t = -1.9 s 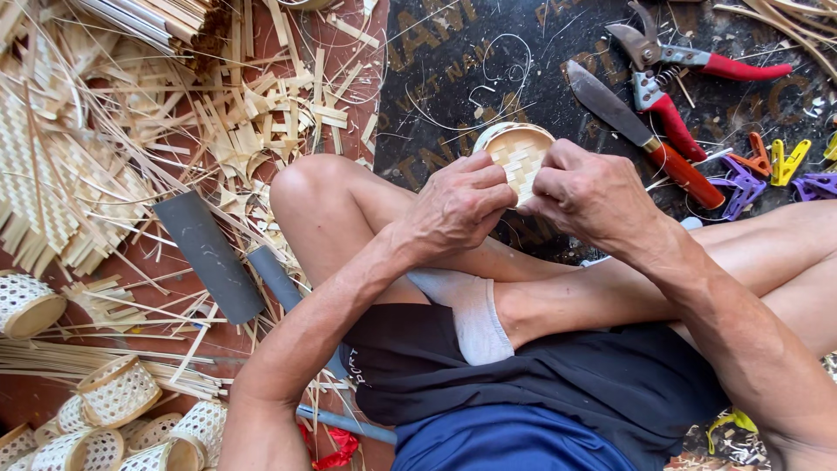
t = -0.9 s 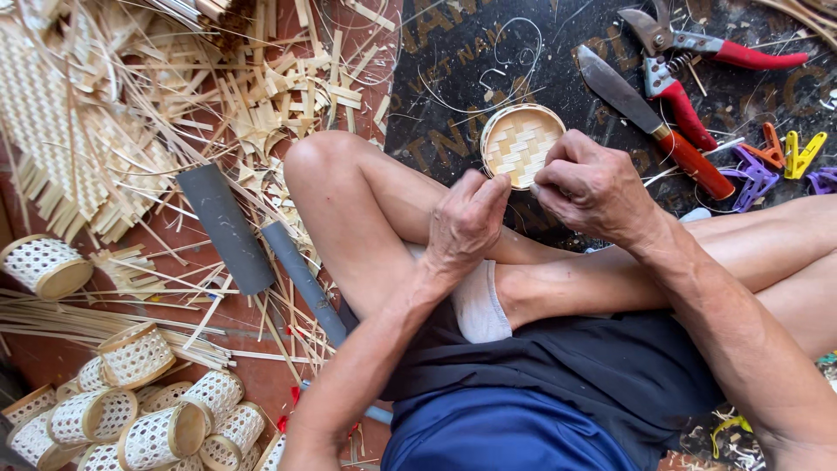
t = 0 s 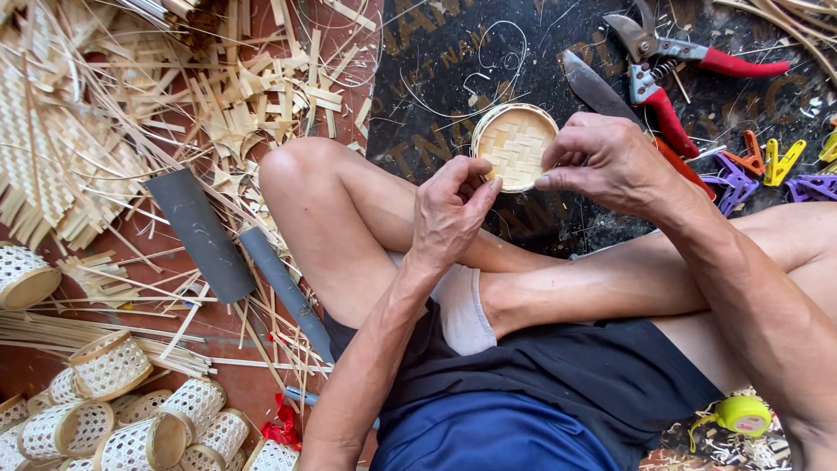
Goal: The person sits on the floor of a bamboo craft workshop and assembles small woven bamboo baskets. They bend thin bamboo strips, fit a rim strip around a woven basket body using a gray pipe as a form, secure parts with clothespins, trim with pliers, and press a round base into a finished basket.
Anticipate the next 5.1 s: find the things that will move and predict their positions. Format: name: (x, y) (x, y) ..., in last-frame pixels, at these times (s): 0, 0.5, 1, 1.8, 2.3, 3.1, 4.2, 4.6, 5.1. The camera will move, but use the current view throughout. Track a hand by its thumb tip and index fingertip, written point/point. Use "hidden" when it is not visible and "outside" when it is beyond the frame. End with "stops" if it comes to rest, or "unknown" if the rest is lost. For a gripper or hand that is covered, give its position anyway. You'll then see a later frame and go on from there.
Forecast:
small woven bamboo basket: (515, 147) (516, 151) (519, 142) (518, 149) (509, 142) (511, 143) (522, 136) (523, 150) (524, 162)
left hand: (496, 180)/(487, 169) (487, 181)/(487, 156) (491, 175)/(485, 151) (494, 181)/(474, 138) (472, 144)/(467, 115) (495, 186)/(473, 151) (499, 174)/(477, 118) (500, 112)/(498, 103) (515, 124)/(508, 118)
right hand: (540, 184)/(548, 166) (527, 195)/(539, 182) (564, 174)/(565, 115) (549, 183)/(553, 163) (523, 188)/(536, 166) (531, 179)/(545, 167) (567, 152)/(571, 123) (554, 123)/(550, 113) (544, 128)/(546, 124)

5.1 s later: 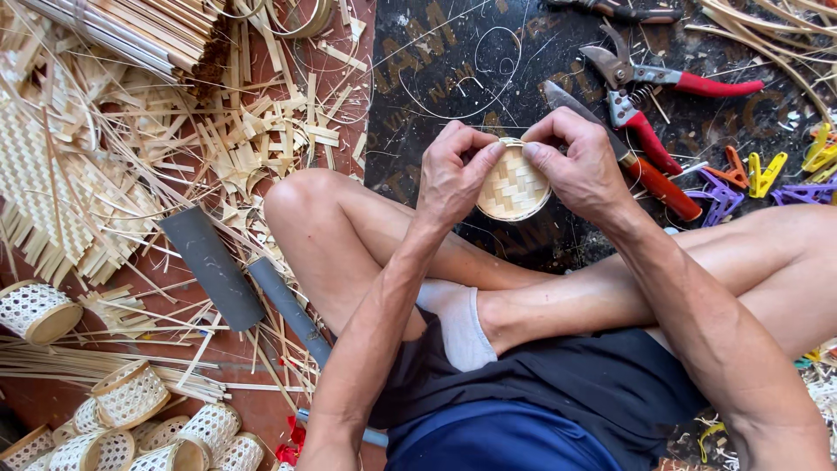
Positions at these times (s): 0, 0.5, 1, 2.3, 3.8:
left hand: (500, 146)/(494, 141) (489, 160)/(490, 153) (481, 194)/(465, 173) (461, 169)/(462, 157) (489, 175)/(472, 147)
right hand: (528, 148)/(529, 144) (517, 147)/(522, 148) (550, 179)/(562, 167) (566, 164)/(558, 146) (542, 169)/(546, 146)

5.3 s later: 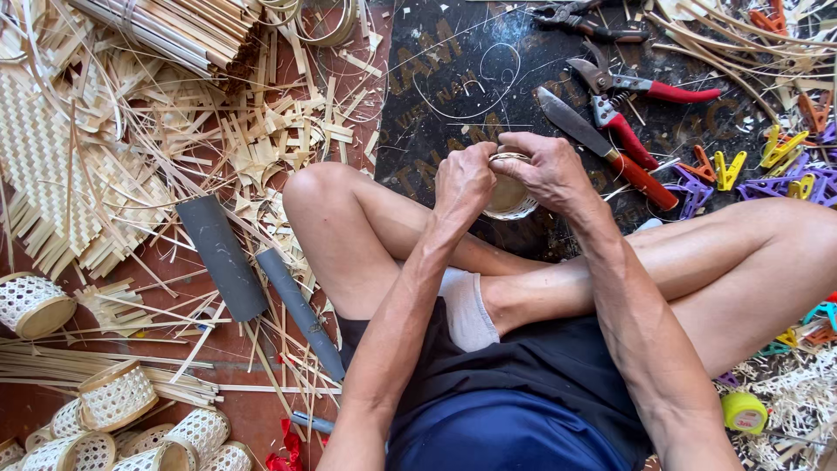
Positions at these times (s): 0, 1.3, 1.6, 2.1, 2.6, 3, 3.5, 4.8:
small woven bamboo basket: (507, 187) (515, 182) (506, 180) (505, 178) (506, 179) (503, 165) (503, 165) (508, 217)
narrow gray pipe: (301, 313) (301, 313) (301, 313) (301, 313) (301, 313) (301, 313) (389, 241) (567, 231)
left hand: (492, 157)/(496, 152) (503, 154)/(495, 148) (481, 184)/(474, 176) (475, 181)/(471, 176) (472, 186)/(469, 177) (286, 290)/(249, 291) (386, 295)/(376, 256) (503, 186)/(502, 182)
right hand: (493, 162)/(498, 138) (536, 197)/(546, 182) (546, 169)/(546, 171) (542, 173)/(542, 173) (555, 162)/(549, 165) (634, 135)/(633, 138) (518, 252)/(508, 191) (534, 244)/(560, 204)

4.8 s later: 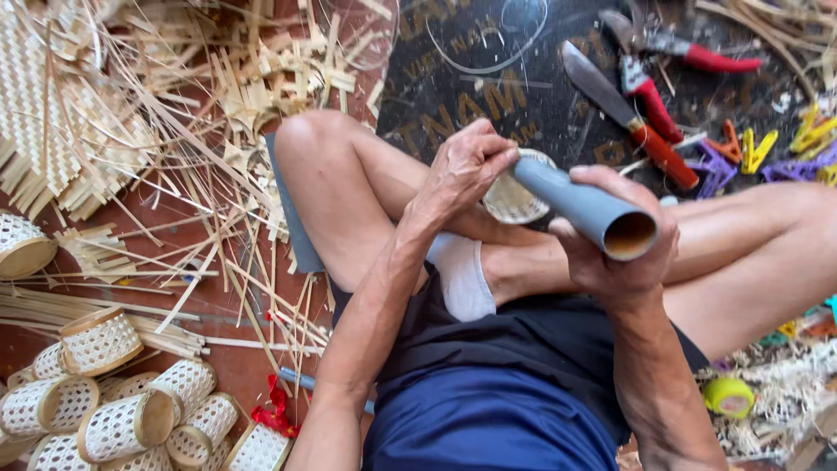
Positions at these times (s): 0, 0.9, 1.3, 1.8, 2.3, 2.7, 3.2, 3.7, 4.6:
small woven bamboo basket: (517, 190) (529, 193) (530, 195) (529, 201) (530, 194) (538, 199) (534, 194) (537, 198) (540, 198)
narrow gray pipe: (582, 205) (587, 209) (612, 237) (589, 246) (668, 263) (602, 218) (576, 220) (625, 232) (625, 235)
left hand: (515, 155)/(515, 150) (524, 160)/(521, 156) (526, 162)/(521, 159) (518, 173)/(518, 166) (518, 188)/(513, 156) (520, 168)/(523, 154) (516, 168)/(520, 157) (511, 173)/(512, 163) (519, 176)/(518, 167)
right hand: (545, 217)/(578, 176) (568, 230)/(606, 189) (591, 260)/(646, 212) (551, 271)/(597, 216) (671, 287)/(738, 256) (572, 228)/(606, 194) (559, 240)/(609, 203) (598, 233)/(667, 193) (586, 252)/(648, 212)

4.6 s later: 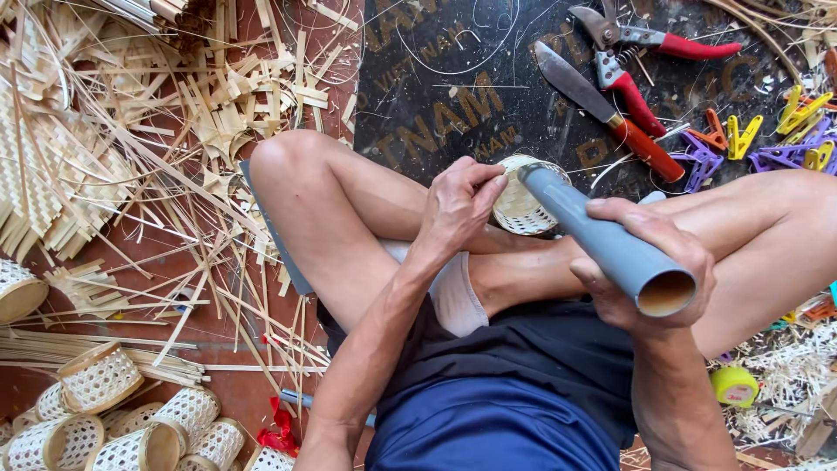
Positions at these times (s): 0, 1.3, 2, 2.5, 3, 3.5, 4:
small woven bamboo basket: (527, 196) (521, 204) (501, 189) stops
narrow gray pipe: (605, 238) (686, 288) (456, 23) stops
left hand: (502, 176)/(501, 168) (489, 193)/(488, 182) (473, 182)/(466, 164) (487, 174)/(469, 141) (488, 165)/(480, 137) (485, 152)/(485, 141) (502, 149)/(483, 157)
right hand: (572, 254)/(631, 210) (679, 305)/(722, 260) (542, 83)/(534, 96) (519, 169)/(527, 145) (516, 170)/(523, 137) (511, 153)/(515, 145) (509, 148)/(512, 146)

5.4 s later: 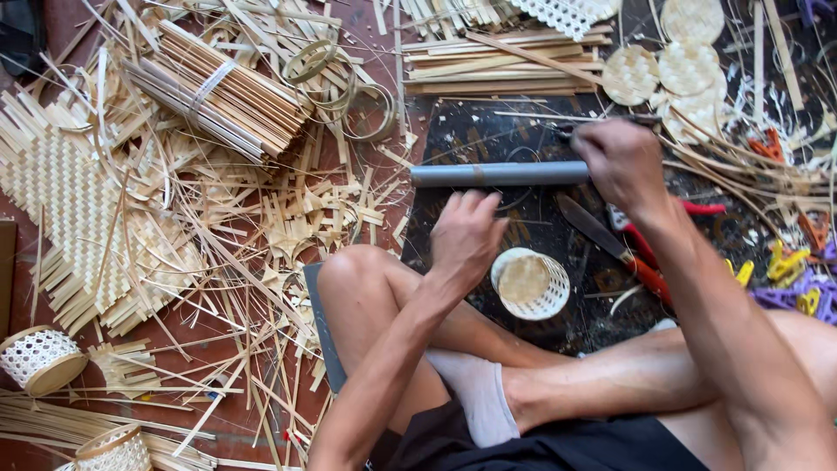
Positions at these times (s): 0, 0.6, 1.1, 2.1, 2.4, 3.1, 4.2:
narrow gray pipe: (501, 174) (448, 105) (518, 306) outside outside (557, 361) (409, 347)
thin flat bamboo strip: (534, 58) outside (712, 279) (636, 315) (614, 318) (583, 367) hidden
left hand: (504, 225)/(495, 199) (459, 155)/(449, 133) (487, 257)/(521, 244) (590, 436)/(599, 414) outside/(617, 426) (519, 320)/(541, 295) (388, 318)/(434, 310)
right hand: (572, 138)/(571, 131) (578, 16)/(587, 43) (739, 267)/(705, 246) (622, 253)/(590, 256) (584, 267)/(572, 287) (652, 412)/(643, 368) (341, 116)/(341, 130)

